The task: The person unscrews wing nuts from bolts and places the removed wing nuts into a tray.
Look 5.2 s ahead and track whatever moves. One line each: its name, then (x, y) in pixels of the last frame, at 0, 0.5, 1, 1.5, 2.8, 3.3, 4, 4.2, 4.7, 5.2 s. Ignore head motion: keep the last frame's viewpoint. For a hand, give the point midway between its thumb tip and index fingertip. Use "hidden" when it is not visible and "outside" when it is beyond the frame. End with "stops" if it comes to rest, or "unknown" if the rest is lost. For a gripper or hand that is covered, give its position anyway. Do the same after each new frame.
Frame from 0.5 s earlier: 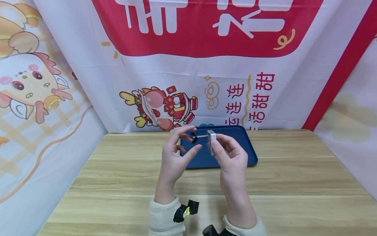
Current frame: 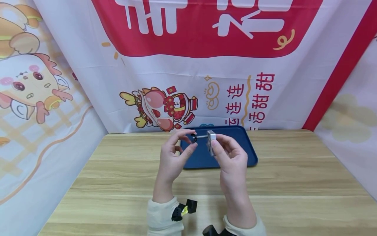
left hand: (192, 137) (191, 137) (189, 134) (193, 138) (183, 134) (191, 138) stops

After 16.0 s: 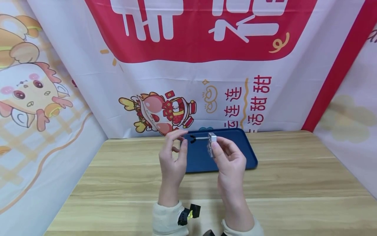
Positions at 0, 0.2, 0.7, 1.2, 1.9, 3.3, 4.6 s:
left hand: (184, 136) (183, 137) (191, 138) (192, 139) (190, 141) (191, 139) (186, 141)

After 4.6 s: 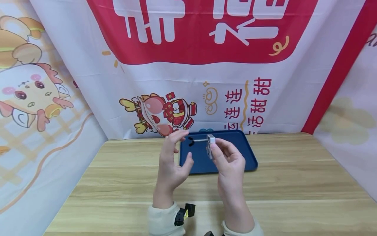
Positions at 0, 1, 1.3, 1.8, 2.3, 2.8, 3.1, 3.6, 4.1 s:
black wing nut: (191, 141) (191, 142) (190, 141) (191, 143) (189, 143) (191, 142) (191, 143) (182, 179) (182, 179)
left hand: (187, 142) (193, 141) (192, 140) (191, 142) (190, 140) (190, 141) (191, 142) (185, 139) (192, 150)

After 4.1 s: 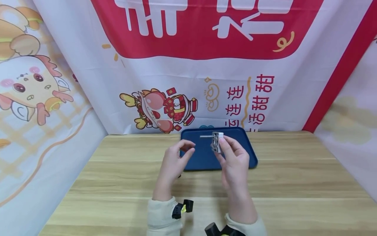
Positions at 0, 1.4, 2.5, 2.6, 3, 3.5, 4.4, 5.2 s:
black wing nut: (180, 176) (180, 173) (196, 161) stops
square metal block with bolt: (216, 142) (217, 167) (213, 181) (213, 182) (210, 183) (208, 183) (205, 184) (201, 185)
left hand: (193, 147) (175, 173) (193, 162) (193, 162) (196, 166) (198, 181) (195, 186) (194, 182)
right hand: (217, 136) (216, 159) (208, 173) (208, 174) (206, 174) (204, 173) (198, 176) (201, 180)

